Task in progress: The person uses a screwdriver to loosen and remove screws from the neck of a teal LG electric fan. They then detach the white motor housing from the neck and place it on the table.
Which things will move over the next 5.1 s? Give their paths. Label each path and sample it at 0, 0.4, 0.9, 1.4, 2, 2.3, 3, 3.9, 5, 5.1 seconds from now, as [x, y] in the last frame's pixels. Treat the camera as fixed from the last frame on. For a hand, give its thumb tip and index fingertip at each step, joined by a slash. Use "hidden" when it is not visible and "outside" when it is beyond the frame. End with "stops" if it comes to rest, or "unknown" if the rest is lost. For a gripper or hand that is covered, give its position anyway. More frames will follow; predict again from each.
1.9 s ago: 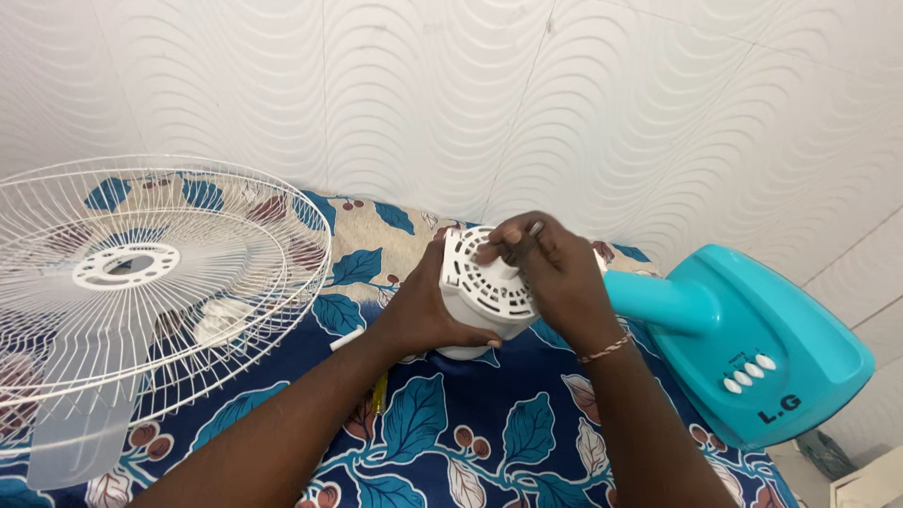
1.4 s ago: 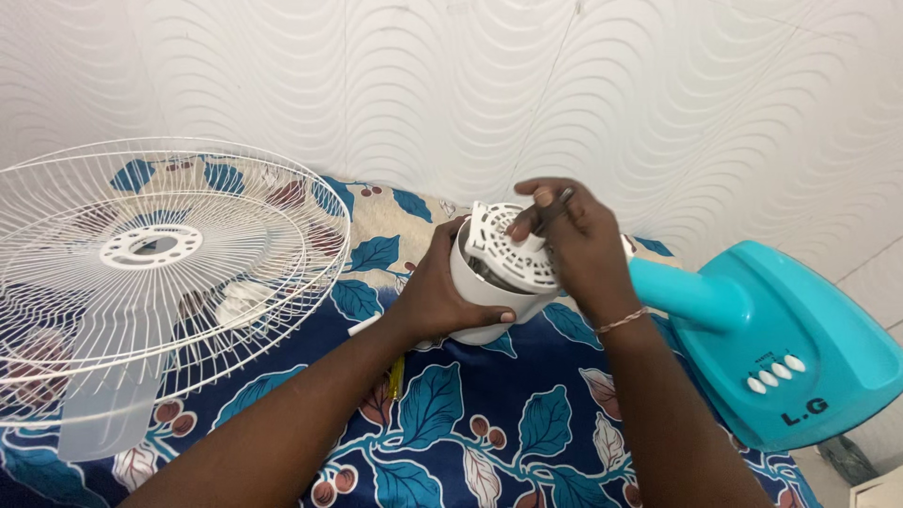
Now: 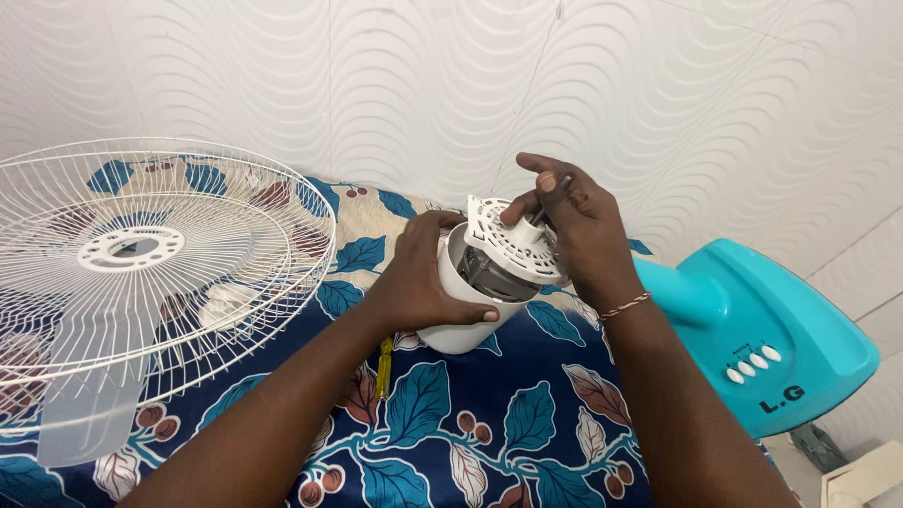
fan motor with white vented plate and shaft: [511, 251] [517, 245] [530, 223] [538, 192] [518, 197] [515, 203] [543, 236] [508, 266] [496, 255] [495, 258]
white plastic motor housing: [470, 305] [478, 314] [467, 292] [460, 246] [524, 266] [516, 270] [465, 256] [381, 243] stops
left hand: [492, 320]/[458, 215] [487, 318]/[471, 218] [471, 307]/[459, 210] [466, 281]/[429, 202] [510, 304]/[459, 201] [499, 295]/[463, 208] [499, 304]/[475, 215] [521, 322]/[495, 238] [507, 310]/[473, 228] [506, 309]/[475, 228]
right hand: [541, 170]/[519, 161] [549, 164]/[527, 157] [590, 130]/[561, 119] [613, 97]/[586, 91] [583, 100]/[554, 93] [577, 97]/[546, 90] [605, 139]/[586, 135] [538, 188]/[536, 176] [554, 350]/[558, 291] [537, 343]/[554, 291]

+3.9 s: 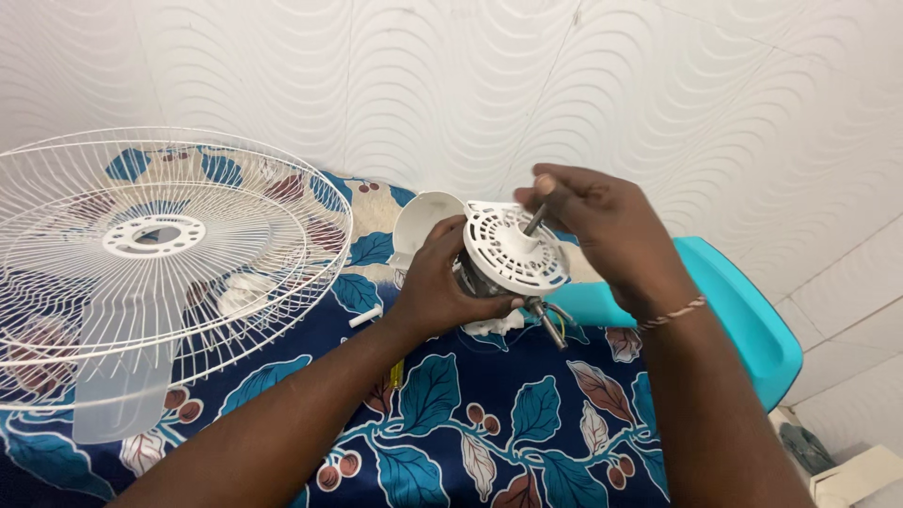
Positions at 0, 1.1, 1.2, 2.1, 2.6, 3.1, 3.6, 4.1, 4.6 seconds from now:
fan motor with white vented plate and shaft: [511, 257] [499, 247] [497, 250] [497, 257] [499, 256] [491, 247] [496, 244] [517, 266] [527, 290]
teal LG fan base with neck: [724, 322] [724, 322] [724, 322] [724, 322] [724, 322] [705, 322] stops
left hand: [521, 309]/[499, 232] [507, 299]/[477, 221] [507, 299]/[479, 222] [510, 307]/[479, 237] [515, 301]/[485, 224] [506, 285]/[475, 217] [513, 288]/[474, 227] [506, 304]/[489, 227] [497, 286]/[519, 264]
right hand: [543, 185]/[539, 175] [551, 335]/[554, 284] [535, 329]/[550, 284] [521, 314]/[541, 286] [582, 303]/[563, 295] [594, 303]/[600, 300] [581, 304]/[595, 299] [524, 335]/[567, 276] [514, 351]/[520, 290]

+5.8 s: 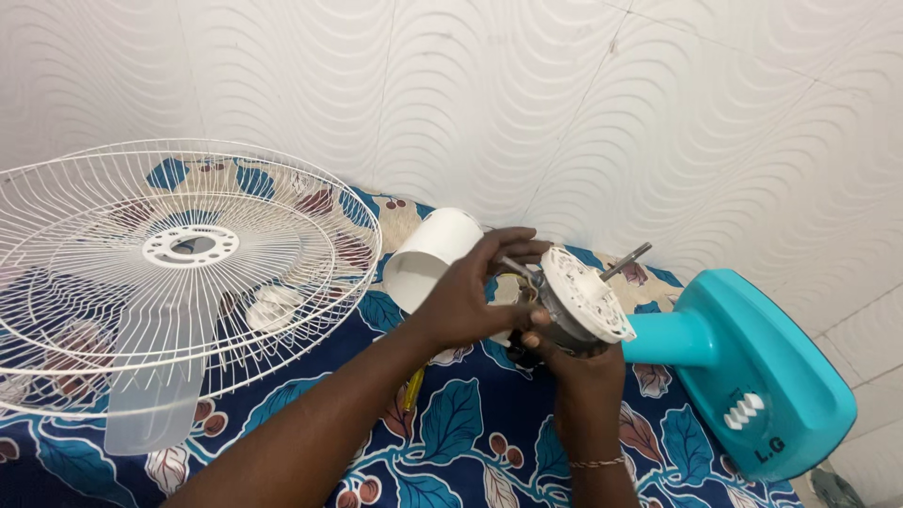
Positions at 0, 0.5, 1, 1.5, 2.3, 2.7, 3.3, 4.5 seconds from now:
fan motor with white vented plate and shaft: [576, 303] [560, 290] [538, 294] [548, 303] [548, 308] [544, 306] [530, 289] [617, 326]
left hand: [543, 315]/[533, 234] [530, 326]/[534, 270] [509, 303]/[512, 277] [514, 318]/[512, 299] [510, 306]/[528, 285] [512, 301]/[525, 280] [500, 260]/[526, 275] [442, 262]/[457, 230]
right hand: [528, 337]/[560, 298] [505, 336]/[535, 303] [546, 329]/[564, 302] [586, 325]/[592, 284] [622, 334]/[588, 278] [618, 326]/[581, 273] [563, 329]/[569, 284] [643, 342]/[620, 313]

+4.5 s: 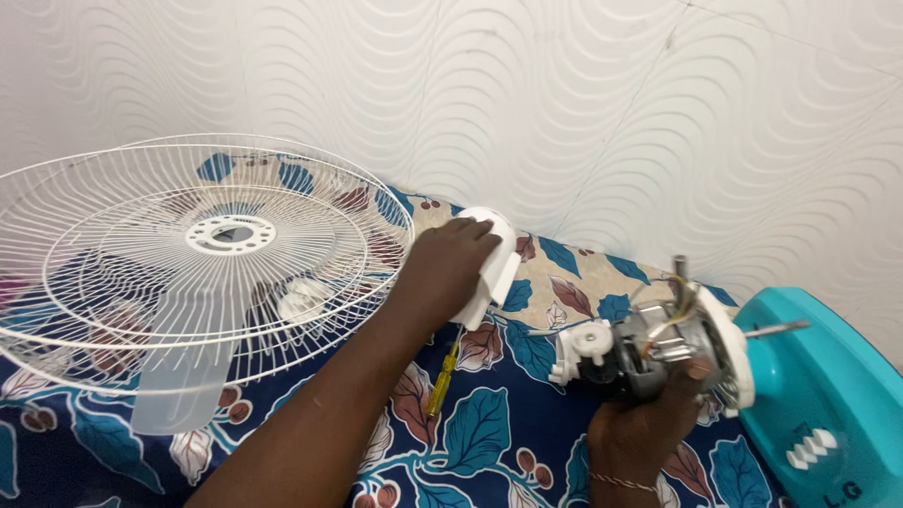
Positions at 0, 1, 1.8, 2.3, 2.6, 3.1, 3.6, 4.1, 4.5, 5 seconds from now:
fan motor with white vented plate and shaft: [674, 349] [652, 340] [675, 337] [668, 338] [669, 331] [736, 302] [659, 327] [663, 332] [691, 327] [714, 316]
white plastic motor housing: [484, 261] [528, 266] [522, 246] [521, 399] [533, 382] [538, 385] [530, 391] [536, 400] [568, 412] [566, 406]
left hand: [480, 269]/[497, 235] [492, 236]/[494, 203] [490, 205]/[490, 193] [534, 328]/[551, 314] [542, 310]/[557, 295] [545, 309]/[575, 297] [557, 283]/[576, 294] [548, 317]/[590, 297] [562, 396]/[599, 285] [536, 418]/[606, 295]
right hand: [707, 369]/[678, 333] [683, 356]/[657, 321] [699, 365]/[673, 329] [664, 339]/[674, 317] [665, 338]/[678, 305] [763, 331]/[751, 267] [605, 338]/[671, 303] [622, 332]/[693, 309] [659, 323]/[691, 286] [717, 309]/[719, 261]

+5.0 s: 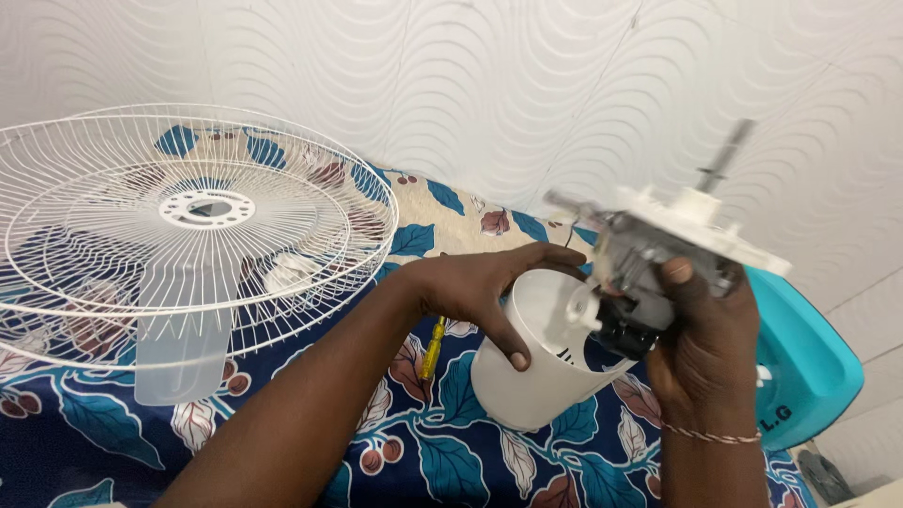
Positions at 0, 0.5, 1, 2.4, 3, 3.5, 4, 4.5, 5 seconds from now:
fan motor with white vented plate and shaft: [670, 265] [711, 254] [648, 257] [566, 283] [578, 275] [572, 280] [583, 275] [587, 267] [590, 262]
white plastic motor housing: [543, 353] [543, 337] [535, 333] [527, 338] [538, 334] [533, 333] [539, 330] [537, 323] [536, 320]
left hand: [517, 365]/[575, 257] [558, 370]/[580, 240] [573, 358]/[576, 226] [548, 317]/[565, 259] [563, 327]/[540, 220] [550, 335]/[546, 216] [548, 334]/[540, 223] [540, 335]/[531, 224] [542, 320]/[529, 223]
right hand: [673, 257]/[674, 219] [666, 245]/[760, 268] [595, 254]/[681, 268] [610, 285]/[614, 216] [607, 241]/[607, 224] [605, 250]/[601, 230] [624, 232]/[622, 210] [641, 221]/[641, 196] [656, 216]/[658, 191]

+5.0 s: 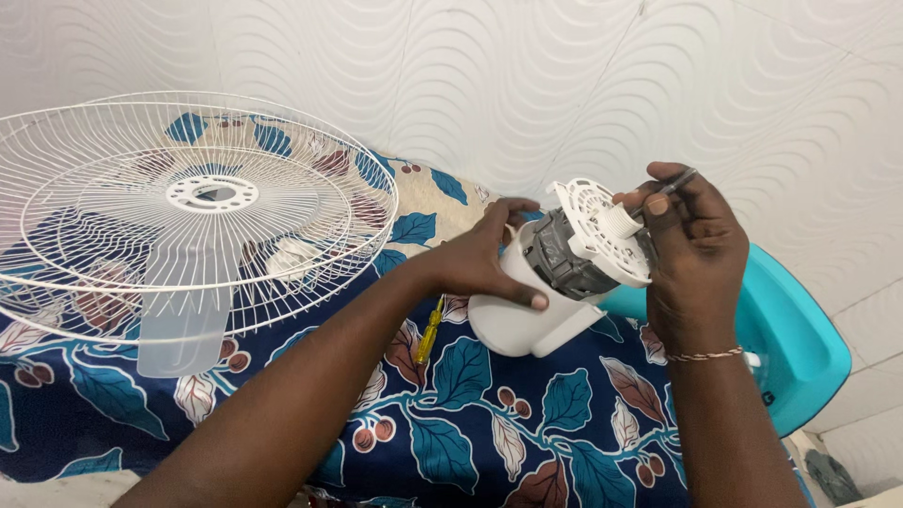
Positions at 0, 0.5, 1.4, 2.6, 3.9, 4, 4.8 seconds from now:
fan motor with white vented plate and shaft: [586, 243] [585, 251] [571, 268] [567, 248] [558, 241] stops
white plastic motor housing: [533, 303] [531, 305] [531, 309] [526, 284] stops
left hand: [538, 302]/[530, 207] [529, 265]/[545, 214] [512, 281]/[533, 226] [507, 307]/[522, 219] [493, 302]/[516, 220] stops
right hand: [652, 194]/[655, 170] [646, 199]/[641, 179] [609, 224]/[597, 199] [611, 209]/[610, 186] [601, 202]/[603, 178] [597, 203]/[598, 179] [587, 200]/[586, 182]

